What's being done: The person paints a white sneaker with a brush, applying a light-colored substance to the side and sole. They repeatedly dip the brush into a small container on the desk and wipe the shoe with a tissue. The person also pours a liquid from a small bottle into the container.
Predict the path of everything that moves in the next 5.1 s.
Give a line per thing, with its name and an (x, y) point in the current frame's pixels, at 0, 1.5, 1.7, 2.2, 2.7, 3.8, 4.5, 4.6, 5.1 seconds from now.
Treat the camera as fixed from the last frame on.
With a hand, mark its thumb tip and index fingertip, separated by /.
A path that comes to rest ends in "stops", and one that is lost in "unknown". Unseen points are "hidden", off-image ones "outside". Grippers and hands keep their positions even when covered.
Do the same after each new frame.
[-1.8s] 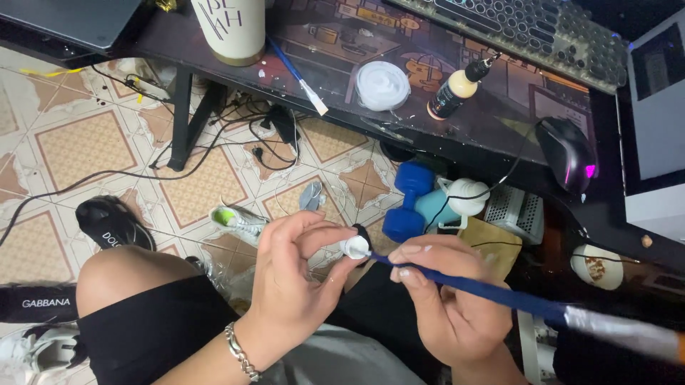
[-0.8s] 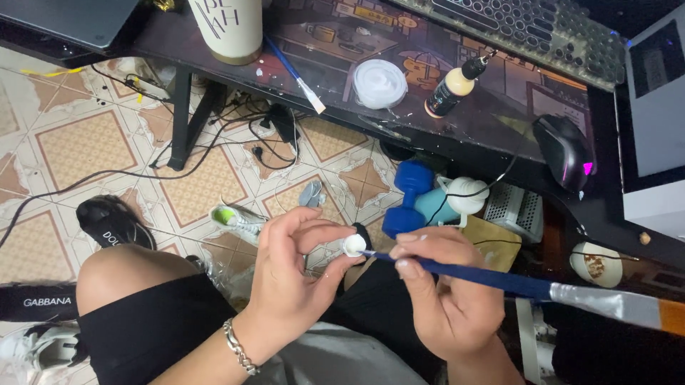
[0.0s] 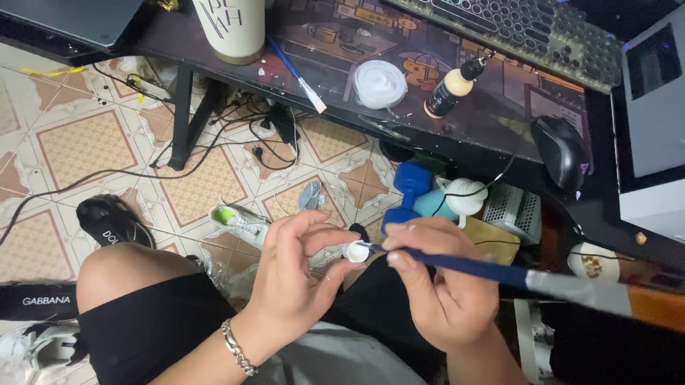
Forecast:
long blue paintbrush with orange bristles: (503, 275) (517, 292) (517, 294) (520, 291) (522, 291) (518, 289) (515, 310) (516, 291) (519, 292)
right hand: (399, 251)/(395, 240) (408, 266)/(411, 250) (406, 271)/(408, 251) (412, 264)/(414, 248) (418, 264)/(414, 250) (422, 260)/(422, 248) (409, 270)/(405, 261) (407, 270)/(407, 257) (413, 267)/(413, 256)

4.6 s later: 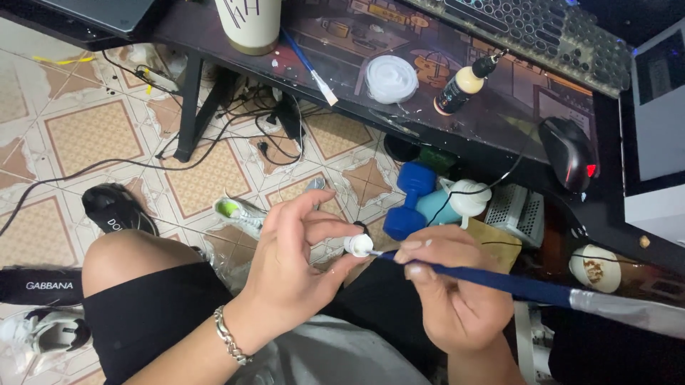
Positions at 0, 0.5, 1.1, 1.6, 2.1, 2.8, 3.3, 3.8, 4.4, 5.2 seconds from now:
long blue paintbrush with orange bristles: (522, 287) (526, 287) (533, 298) (532, 291) (527, 291) (534, 270) (541, 245) (562, 249) (579, 268) (465, 250)
small white paint cup: (361, 245) (361, 246) (362, 246) (363, 248) (365, 248) (364, 244) (366, 245) (376, 234) (393, 59) (400, 60)
left hand: (365, 261)/(329, 198) (365, 260)/(328, 200) (366, 260)/(331, 201) (367, 264)/(332, 203) (365, 262)/(332, 200) (366, 259)/(329, 199) (374, 260)/(325, 192) (384, 248)/(335, 181) (398, 79)/outside (274, 275)/(280, 280)
right hand: (415, 263)/(415, 250) (421, 260)/(421, 250) (416, 267)/(415, 255) (424, 267)/(427, 255) (414, 265)/(417, 249) (435, 253)/(429, 244) (499, 239)/(500, 223) (544, 238)/(530, 234) (587, 268)/(584, 251) (464, 245)/(459, 248)

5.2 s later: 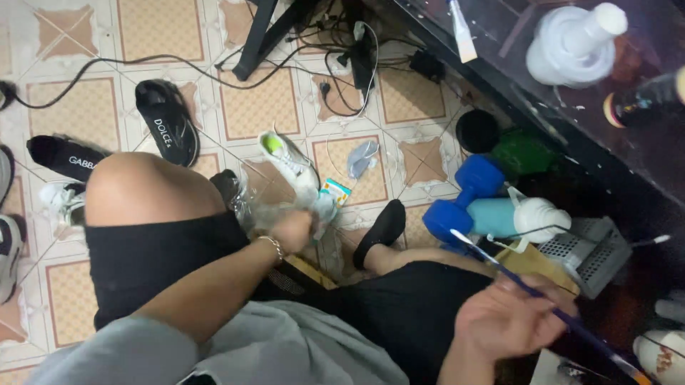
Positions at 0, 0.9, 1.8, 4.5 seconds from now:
long blue paintbrush with orange bristles: (544, 302) (529, 267) (501, 362) hidden
white tissue: hidden (356, 208) (382, 352) hidden
left hand: (302, 231)/(306, 238) (343, 217)/(351, 209) (362, 341)/(381, 326) unknown
right hand: (545, 296)/(536, 296) (504, 253)/(505, 248) (486, 349)/(489, 344) unknown

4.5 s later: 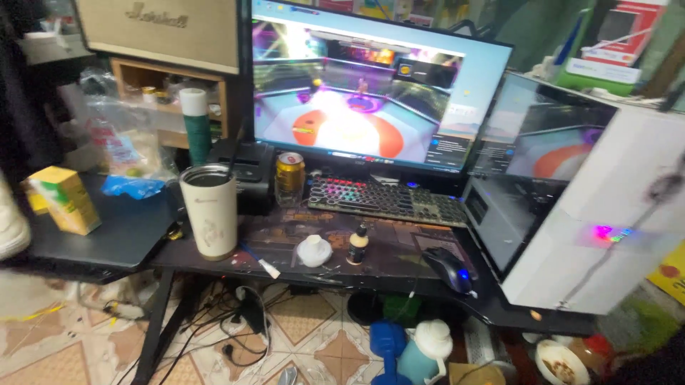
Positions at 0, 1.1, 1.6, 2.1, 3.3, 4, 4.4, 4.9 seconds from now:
long blue paintbrush with orange bristles: hidden hidden hidden hidden (411, 217) (388, 188) (389, 181) (395, 184)
white sneaker with black band: outside outside outside outside (255, 364) (259, 368) (260, 373) (257, 361)

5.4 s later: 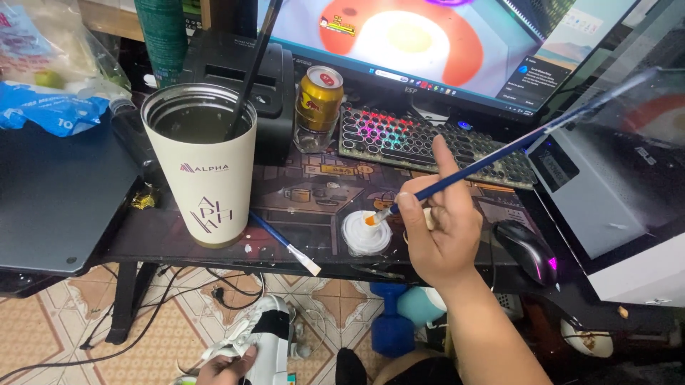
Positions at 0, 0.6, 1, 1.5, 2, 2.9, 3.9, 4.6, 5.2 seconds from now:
long blue paintbrush with orange bristles: (508, 150) (527, 155) (520, 202) (381, 346) (340, 369) (341, 362) (349, 364) (351, 376) outside
white sneaker with black band: (257, 343) (257, 343) (259, 352) (227, 336) (220, 337) (224, 337) (222, 336) (224, 339) (223, 344)
left hand: (256, 346)/(252, 364) (258, 348)/(229, 372) (256, 344)/(250, 364) (222, 324)/(185, 354) (211, 325)/(201, 345) (215, 327)/(207, 348) stops
right hand: (408, 195)/(440, 143) (433, 182)/(473, 138) (467, 194)/(492, 184) (328, 347)/(340, 355) (284, 371)/(299, 372) (280, 373)/(296, 376) (285, 368)/(298, 374) (280, 379)/outside outside

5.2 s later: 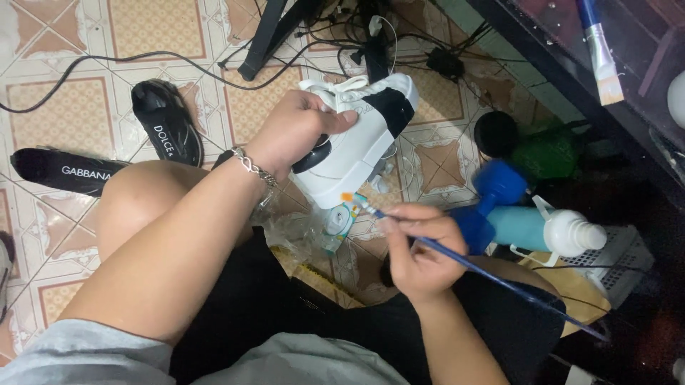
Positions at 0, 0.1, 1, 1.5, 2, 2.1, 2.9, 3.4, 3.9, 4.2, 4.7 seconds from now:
long blue paintbrush with orange bristles: (471, 266) (480, 267) (468, 264) (460, 275) (469, 265) (472, 265) (473, 260) (489, 248) (486, 244) (489, 246) (508, 244)
left hand: (349, 118)/(336, 132) (349, 118)/(336, 133) (352, 127)/(337, 139) stops
right hand: (382, 215)/(398, 232) (390, 210)/(406, 227) (379, 213)/(396, 229) (371, 222)/(388, 236) (382, 213)/(397, 224) (382, 214)/(398, 226) (388, 212)/(404, 223) (409, 200)/(419, 210) (409, 199)/(421, 208) (413, 199)/(424, 208) (419, 200)/(428, 210)

